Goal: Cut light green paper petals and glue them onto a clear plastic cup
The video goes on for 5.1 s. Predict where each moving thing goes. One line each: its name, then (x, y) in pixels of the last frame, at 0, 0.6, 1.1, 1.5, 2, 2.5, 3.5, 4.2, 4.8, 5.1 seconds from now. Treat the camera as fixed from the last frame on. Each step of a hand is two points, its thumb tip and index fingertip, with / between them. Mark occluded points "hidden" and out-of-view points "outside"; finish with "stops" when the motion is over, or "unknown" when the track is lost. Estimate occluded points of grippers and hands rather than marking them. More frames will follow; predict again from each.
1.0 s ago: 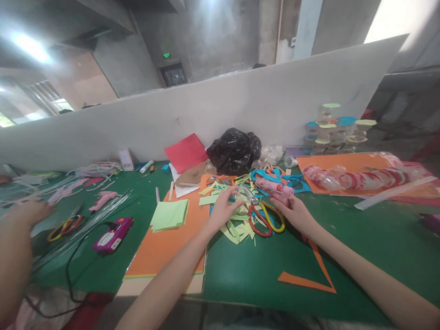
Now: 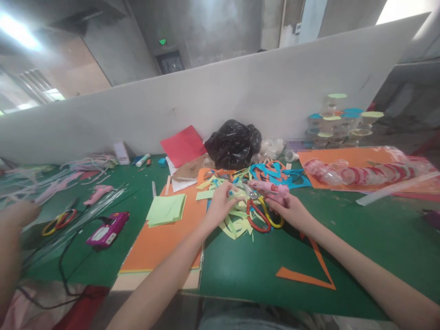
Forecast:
clear plastic cup: (241, 190) (243, 192) (244, 192) (244, 192) (243, 192) (239, 189) (235, 187) stops
left hand: (242, 196)/(236, 193) (246, 199)/(237, 191) (246, 199)/(240, 189) (245, 199)/(241, 188) (245, 200)/(241, 189) (240, 194)/(234, 186) (238, 192)/(232, 185) stops
right hand: (264, 200)/(265, 201) (265, 200)/(276, 211) (265, 200)/(279, 213) (266, 199)/(280, 213) (266, 199)/(280, 212) (267, 199)/(276, 207) (266, 198)/(279, 211) (266, 199)/(278, 209) (267, 200)/(278, 211) (265, 203)/(279, 216)

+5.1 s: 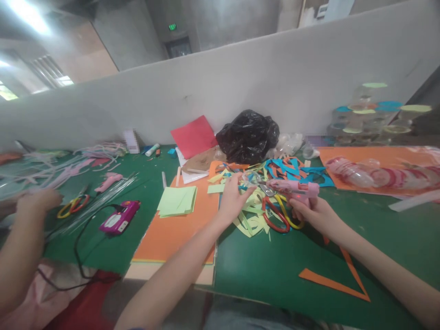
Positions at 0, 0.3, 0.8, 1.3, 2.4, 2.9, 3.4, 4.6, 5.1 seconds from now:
pink hot glue gun: (300, 189) (301, 189) (300, 189) (301, 190) (306, 186) (310, 185) (309, 184) (307, 187) (306, 187)
clear plastic cup: (248, 182) (249, 181) (249, 182) (249, 182) (247, 181) (259, 188) (262, 188) stops
left hand: (254, 187)/(246, 177) (255, 187)/(248, 177) (255, 187)/(247, 177) (255, 187)/(248, 178) (253, 186)/(246, 177) (262, 195)/(257, 182) (265, 197)/(259, 184) stops
right hand: (286, 200)/(299, 215) (286, 201)/(298, 216) (285, 202)/(297, 214) (286, 201)/(299, 217) (293, 196)/(298, 209) (294, 196)/(298, 208) (295, 195)/(306, 212) (292, 198)/(307, 218) (291, 199)/(308, 216)

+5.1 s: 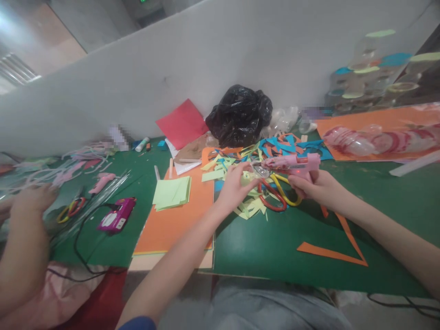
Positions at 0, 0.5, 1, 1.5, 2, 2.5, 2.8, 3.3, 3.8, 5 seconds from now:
pink hot glue gun: (300, 163) (304, 162) (308, 160) (308, 175) (316, 170) (317, 169) (317, 170) (318, 171) (316, 176) (318, 184)
clear plastic cup: (256, 171) (253, 169) (229, 157) (225, 171) (233, 177) (236, 179) (236, 181) (237, 181) (238, 181) (239, 170)
light green paper piece: hidden hidden (239, 183) (239, 183) (239, 183) (239, 183) (239, 183) (239, 183) (240, 183) (240, 167)
left hand: (260, 181)/(253, 168) (256, 177)/(250, 166) (234, 163)/(227, 153) (229, 178)/(225, 164) (235, 185)/(237, 173) (241, 186)/(242, 178) (240, 188)/(241, 178) (241, 189)/(243, 178) (243, 190)/(244, 177) (244, 180)/(238, 162)
right hand: (285, 178)/(303, 193) (286, 174)/(302, 191) (301, 169)/(305, 168) (311, 184)/(311, 174) (317, 178)/(315, 169) (317, 178)/(317, 169) (317, 177)/(315, 168) (317, 178)/(315, 168) (317, 184)/(318, 173) (242, 177)/(239, 167)

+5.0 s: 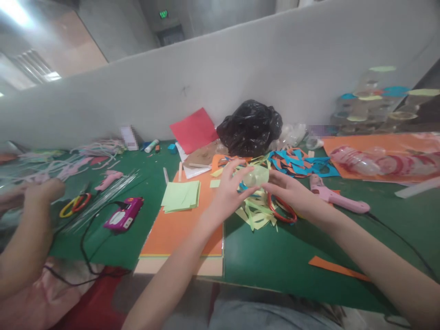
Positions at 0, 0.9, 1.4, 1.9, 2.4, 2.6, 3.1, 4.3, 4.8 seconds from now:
clear plastic cup: (254, 178) (261, 183) (260, 181) (261, 179) (263, 179) (264, 177) (262, 176) (259, 179) (260, 185)
light green paper piece: (256, 175) (262, 180) (260, 178) (262, 177) (263, 176) (263, 175) (262, 174) (259, 177) (260, 183)
left hand: (258, 188)/(253, 170) (264, 192)/(251, 166) (263, 186)/(253, 170) (264, 188)/(254, 173) (263, 187)/(252, 172) (264, 188)/(253, 173) (262, 186)/(251, 171) (267, 190)/(248, 171) (265, 188)/(257, 178)
right hand: (259, 185)/(253, 175) (262, 193)/(258, 181) (260, 187)/(259, 179) (262, 188)/(260, 177) (261, 187)/(262, 178) (267, 184)/(262, 175) (264, 186)/(263, 178) (262, 189)/(260, 180) (262, 189)/(260, 182)

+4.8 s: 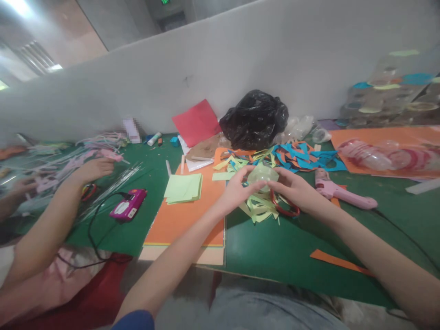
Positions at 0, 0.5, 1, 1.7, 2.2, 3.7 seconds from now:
clear plastic cup: (263, 178) (262, 181) (265, 181) (265, 177) (254, 173) (240, 163)
light green paper piece: (263, 176) (262, 180) (265, 180) (265, 175) (254, 169) (240, 158)
scissors with red and yellow handles: (280, 196) (280, 196) (280, 196) (280, 196) (281, 188) (279, 171)
left hand: (268, 181)/(260, 171) (275, 192)/(261, 176) (276, 192)/(268, 175) (271, 186)/(264, 169) (255, 167)/(250, 163) (238, 158)/(236, 157)
right hand: (265, 181)/(263, 175) (270, 173)/(272, 183) (272, 176)/(271, 179) (274, 172)/(268, 175) (276, 180)/(283, 180) (274, 185)/(278, 188)

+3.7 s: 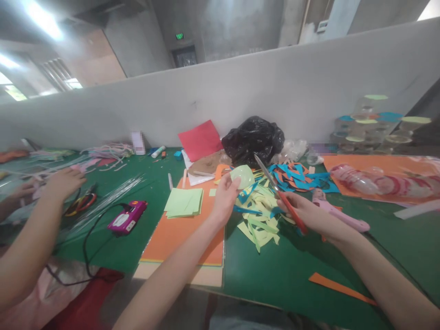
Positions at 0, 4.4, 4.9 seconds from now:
left hand: (241, 175)/(238, 174) (244, 179)/(239, 174) (247, 182)/(240, 174)

